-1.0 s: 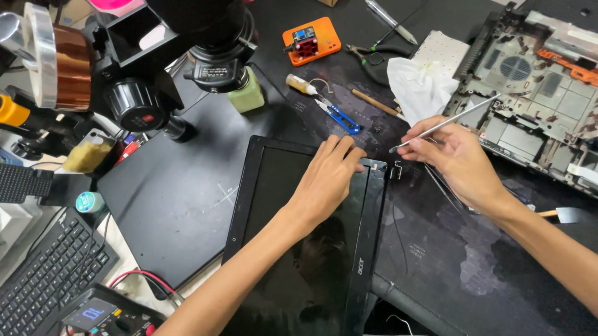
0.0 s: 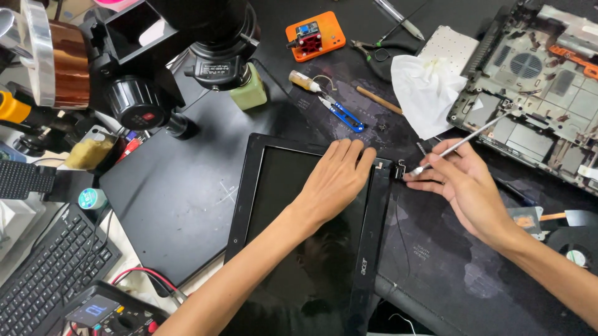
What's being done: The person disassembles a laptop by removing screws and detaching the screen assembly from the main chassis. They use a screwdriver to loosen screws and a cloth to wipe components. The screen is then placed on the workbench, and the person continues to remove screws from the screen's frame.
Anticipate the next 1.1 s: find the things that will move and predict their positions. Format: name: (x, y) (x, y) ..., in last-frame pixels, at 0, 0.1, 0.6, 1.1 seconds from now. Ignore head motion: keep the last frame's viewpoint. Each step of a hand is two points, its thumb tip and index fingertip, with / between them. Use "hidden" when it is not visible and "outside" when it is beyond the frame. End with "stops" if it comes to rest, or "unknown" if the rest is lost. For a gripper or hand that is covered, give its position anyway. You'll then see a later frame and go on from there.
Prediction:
black Acer laptop screen assembly: (305, 248) (307, 252) (304, 257) (351, 288)
thin metal pry tool: (460, 144) (463, 149) (400, 215) (403, 140)
left hand: (358, 169)/(365, 155) (351, 166)/(362, 151) (293, 163)/(301, 132) (159, 251)/(131, 236)
right hand: (436, 161)/(434, 158) (446, 171)/(447, 175) (377, 270)/(397, 247) (424, 230)/(428, 199)

